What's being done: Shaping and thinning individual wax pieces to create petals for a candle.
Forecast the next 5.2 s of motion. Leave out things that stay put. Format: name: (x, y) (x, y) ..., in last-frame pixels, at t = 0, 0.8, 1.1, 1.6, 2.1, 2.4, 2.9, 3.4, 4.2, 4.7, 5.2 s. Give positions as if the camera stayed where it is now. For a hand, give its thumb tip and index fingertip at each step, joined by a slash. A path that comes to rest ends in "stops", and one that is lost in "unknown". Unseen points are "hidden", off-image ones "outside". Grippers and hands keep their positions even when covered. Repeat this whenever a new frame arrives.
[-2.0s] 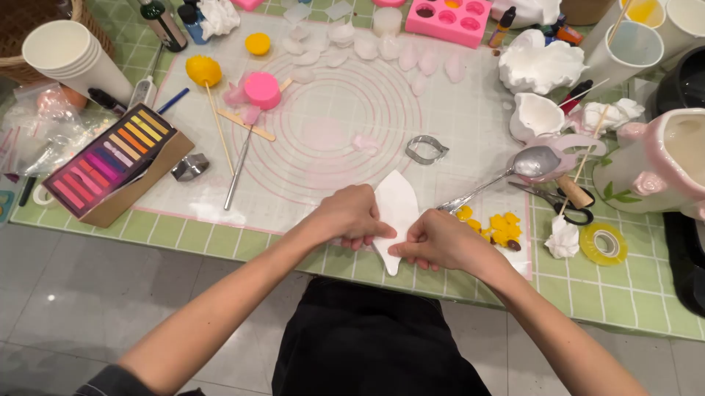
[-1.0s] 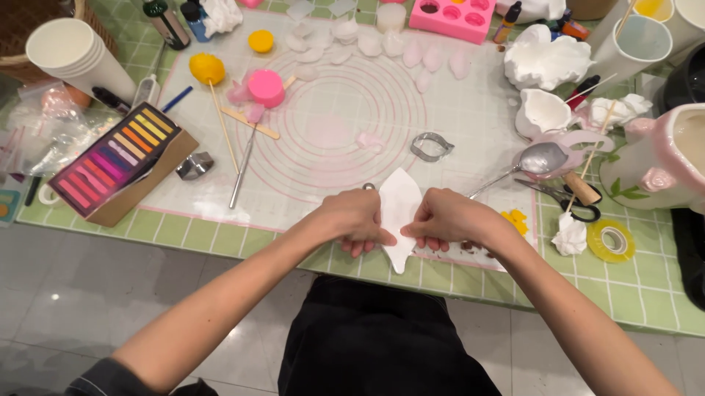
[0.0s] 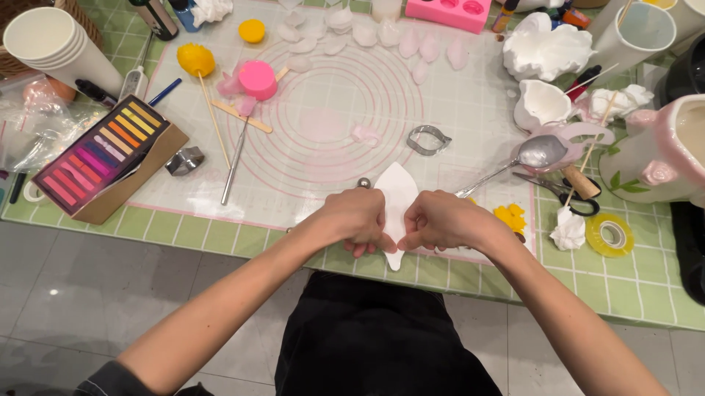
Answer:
left hand: (389, 254)/(365, 250) (389, 260)/(365, 255) (394, 247)/(370, 252) (389, 241)/(363, 245) (388, 228)/(361, 240) (388, 230)/(360, 242) (393, 227)/(363, 236) (397, 233)/(362, 238) (394, 274)/(390, 257) (381, 194)/(374, 207) (372, 220)/(372, 212)
right hand: (403, 250)/(420, 247) (402, 260)/(422, 250) (401, 255)/(422, 251) (405, 240)/(423, 245) (407, 230)/(432, 242) (407, 232)/(432, 242) (406, 235)/(435, 246) (407, 240)/(432, 249) (443, 226)/(452, 246) (446, 229)/(449, 250) (401, 254)/(421, 267)

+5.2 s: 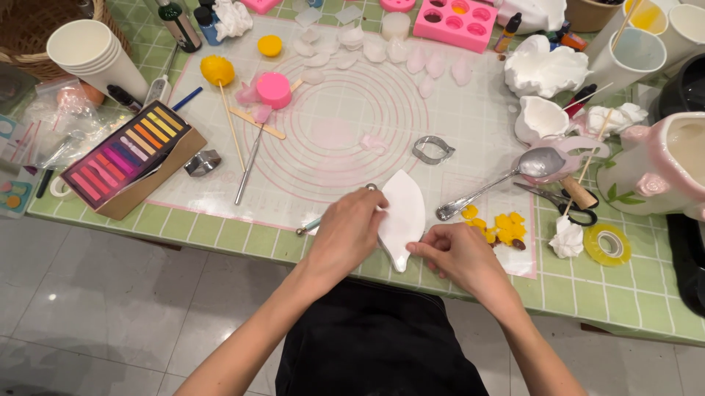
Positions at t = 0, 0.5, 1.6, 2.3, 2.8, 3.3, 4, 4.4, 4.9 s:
white leaf-shaped veiner mold, top half: (401, 218) (407, 217) (420, 188) (408, 187) (409, 189) (407, 187) (417, 183) (416, 185) (407, 199)
left hand: (381, 214)/(381, 207) (388, 209)/(381, 202) (408, 202)/(381, 159) (405, 197)/(401, 190) (408, 206)/(410, 190) (411, 189)/(412, 183) (410, 218)/(404, 192) (408, 217)/(376, 173) (409, 241)/(401, 221)
right hand: (408, 248)/(426, 262) (413, 249)/(428, 264) (424, 215)/(419, 198) (410, 205)/(410, 198) (414, 211)/(413, 201) (413, 211)/(413, 208) (418, 208)/(414, 199) (418, 207)/(412, 199) (438, 213)/(410, 217)

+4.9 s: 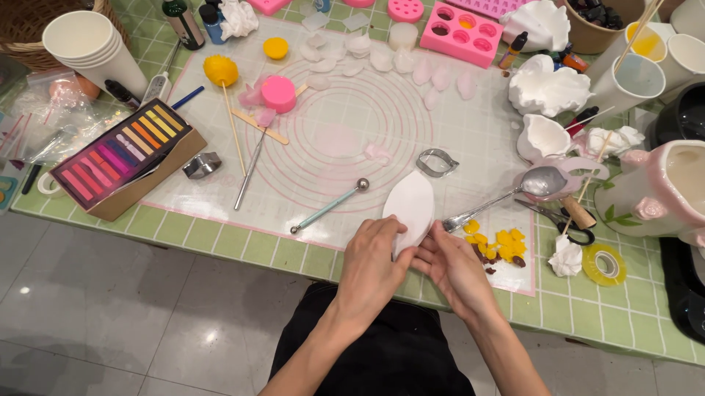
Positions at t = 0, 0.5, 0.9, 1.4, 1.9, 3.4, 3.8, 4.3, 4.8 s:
white leaf-shaped veiner mold, top half: (409, 209) (276, 174) (260, 195) stops
white leaf-shaped veiner mold, bottom half: hidden (410, 213) (410, 210) (413, 203) (407, 197) stops
thin pale pink wax petal: hidden (408, 228) (408, 228) (413, 222) (394, 190) (462, 222) (444, 230) (441, 232) (447, 234)
teal-handled metal ball tool: (331, 206) (331, 206) (331, 206) (331, 206) (331, 206) (334, 191) (409, 225) (413, 233) (417, 240)
left hand: (410, 251)/(402, 230) (269, 202)/(266, 189) (316, 232)/(309, 212) (407, 242)/(403, 227) (375, 194)/(382, 193) (329, 202)/(322, 201) (396, 237)/(397, 228) (405, 242)/(395, 243) (411, 248)/(403, 251)
right hand: (440, 224)/(410, 226) (411, 258)/(410, 221) (409, 263)/(411, 219) (414, 259)/(430, 216) (450, 230)/(423, 214) (498, 196)/(447, 172) (464, 202)/(429, 177) (462, 202)/(425, 192) (477, 203)/(430, 198)

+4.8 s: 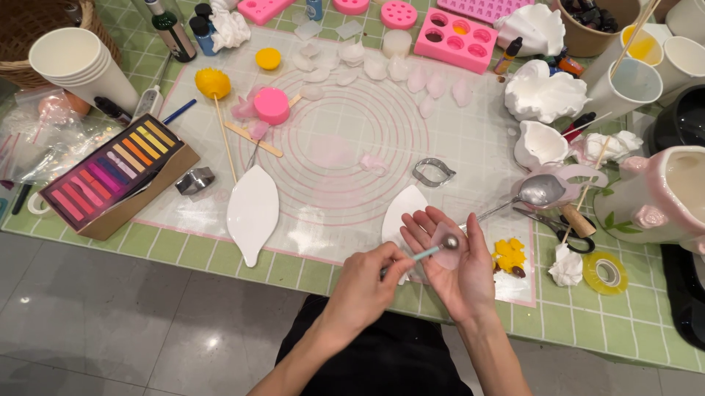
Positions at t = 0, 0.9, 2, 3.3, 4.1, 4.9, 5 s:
left hand: (409, 262)/(401, 265) (406, 260)/(401, 278) (406, 252)/(402, 247) (411, 250)/(403, 258) (408, 260)/(394, 263) (409, 249)/(399, 264) (409, 247)/(404, 262)
right hand: (476, 215)/(427, 209) (476, 224)/(422, 223) (492, 211)/(435, 209) (482, 213)/(438, 222) (482, 210)/(436, 208) (480, 211)/(434, 210) (483, 210)/(441, 207)

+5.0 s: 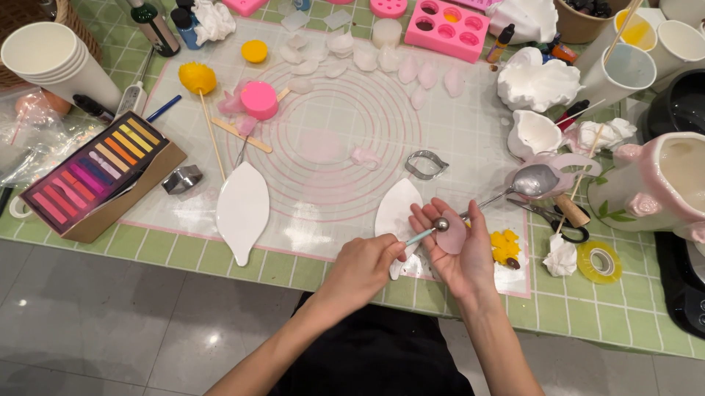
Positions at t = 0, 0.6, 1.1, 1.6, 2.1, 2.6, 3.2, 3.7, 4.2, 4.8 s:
thin pale pink wax petal: (451, 232) (451, 235) (453, 237) (455, 237) (452, 240) (451, 242) (450, 245) (456, 246) (450, 238) (446, 233)
teal-handled metal ball tool: (408, 243) (407, 246) (410, 250) (413, 247) (415, 246) (414, 249) (420, 253) (427, 250) (423, 243) (411, 230)
left hand: (401, 243)/(396, 258) (391, 255)/(402, 246) (395, 260)/(398, 251) (409, 251)/(401, 256) (414, 249)/(403, 254) (414, 251)/(402, 255) (423, 257)/(421, 245) (423, 249)/(412, 273) (418, 241)/(408, 260) (409, 235)/(398, 241)
right hand: (475, 203)/(433, 201) (479, 195)/(427, 196) (480, 197)/(426, 199) (484, 199)/(424, 205) (476, 207)/(432, 214) (483, 208)/(428, 215) (483, 213)/(434, 203) (497, 217)/(435, 211) (497, 215)/(436, 216) (439, 237)/(431, 200)

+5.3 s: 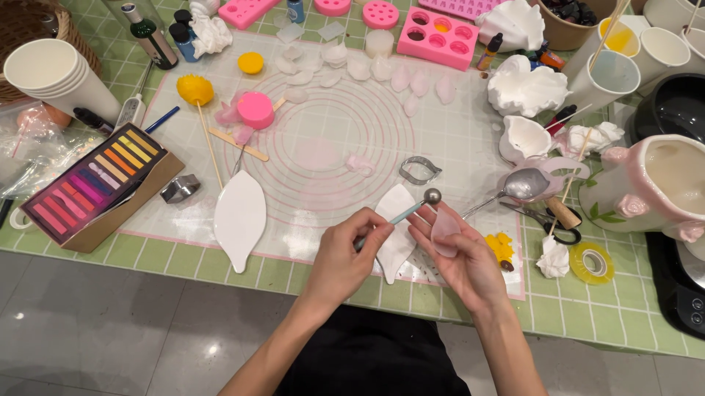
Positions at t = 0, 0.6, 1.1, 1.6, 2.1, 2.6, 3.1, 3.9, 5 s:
thin pale pink wax petal: (445, 233) (446, 236) (441, 239) (462, 217) (445, 224) (463, 224) (519, 246) (482, 261) (462, 260)
teal-handled metal ball tool: (395, 220) (399, 232) (397, 233) (327, 234) (323, 220) stops
left hand: (390, 228)/(386, 232) (395, 235)/(384, 241) (392, 236)/(383, 240) (326, 238)/(321, 232) (434, 232)/(425, 219) (454, 222)/(449, 215) (470, 217)/(462, 211) (459, 246)/(467, 230) (438, 234)/(441, 231)
right hand: (442, 237)/(431, 203) (454, 214)/(424, 216) (452, 209)/(422, 209) (484, 200)/(456, 181) (477, 212)/(446, 188) (491, 214)/(460, 191) (545, 214)/(508, 193) (483, 252)/(450, 254) (465, 253)/(436, 256)

